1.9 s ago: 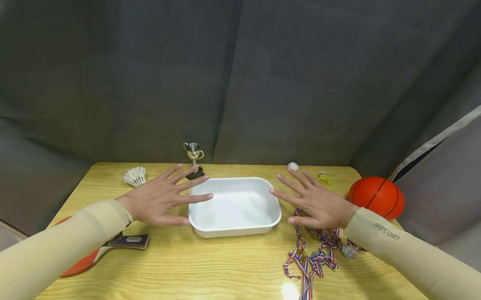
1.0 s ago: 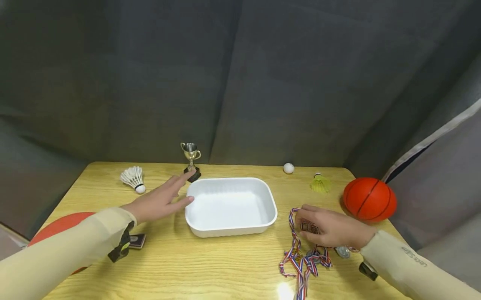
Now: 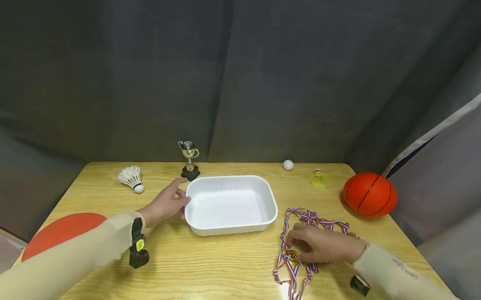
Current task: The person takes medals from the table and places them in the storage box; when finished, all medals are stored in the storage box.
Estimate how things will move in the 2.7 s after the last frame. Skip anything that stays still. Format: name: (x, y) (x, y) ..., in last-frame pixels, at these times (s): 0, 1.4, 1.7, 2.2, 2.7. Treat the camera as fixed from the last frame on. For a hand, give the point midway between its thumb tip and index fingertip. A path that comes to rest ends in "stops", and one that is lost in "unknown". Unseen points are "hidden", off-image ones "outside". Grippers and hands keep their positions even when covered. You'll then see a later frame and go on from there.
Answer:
gold medal with striped ribbon: (294, 256) (296, 246) (307, 231) (315, 191) (268, 142)
right hand: (297, 251) (305, 241) (316, 227) (323, 187) (283, 142)

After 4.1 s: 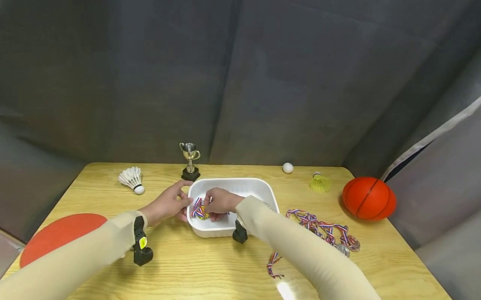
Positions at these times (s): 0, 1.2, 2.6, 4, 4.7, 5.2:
silver medal with bunched striped ribbon: hidden hidden (311, 255) (312, 241) (272, 191) (233, 194)

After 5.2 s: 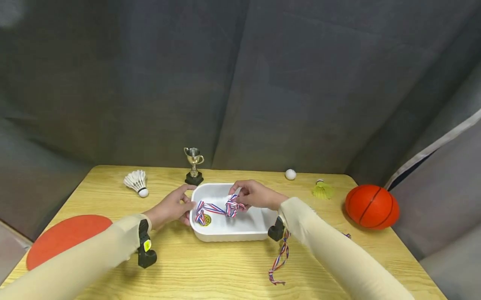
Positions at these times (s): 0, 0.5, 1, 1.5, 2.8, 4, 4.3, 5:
silver medal with bunched striped ribbon: (235, 198) (224, 212) (224, 216) (222, 218) stops
bronze-gold medal with striped ribbon: hidden hidden hidden hidden (314, 238) (316, 237) (317, 234) (327, 194)
right hand: (241, 198) (229, 211) (230, 214) (230, 211) (318, 234) (318, 237) (318, 230) (332, 193)

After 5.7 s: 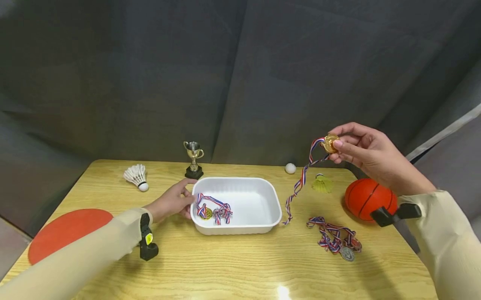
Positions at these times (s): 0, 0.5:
bronze-gold medal with striped ribbon: (331, 144) (309, 111)
right hand: (338, 143) (320, 112)

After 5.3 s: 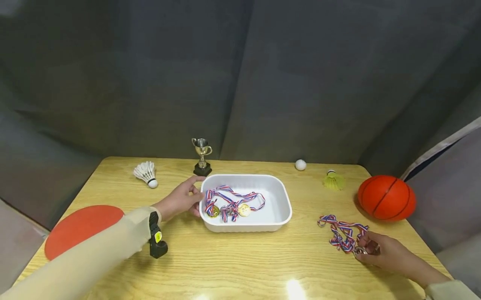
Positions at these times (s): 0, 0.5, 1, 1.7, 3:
silver medal with striped ribbon: (362, 255) (364, 256) (374, 237) (392, 183) hidden
right hand: (363, 249) (366, 252) (380, 231) (397, 182) unknown

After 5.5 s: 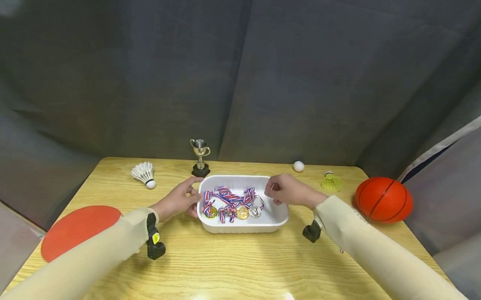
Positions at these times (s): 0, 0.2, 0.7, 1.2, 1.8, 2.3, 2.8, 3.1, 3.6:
silver medal with twisted striped ribbon: hidden hidden (368, 246) (369, 244) (370, 245) (373, 231) (380, 177) (375, 140) hidden
right hand: (274, 194) (290, 193) (355, 221) (368, 241) (371, 242) (377, 230) (386, 178) (381, 144) unknown

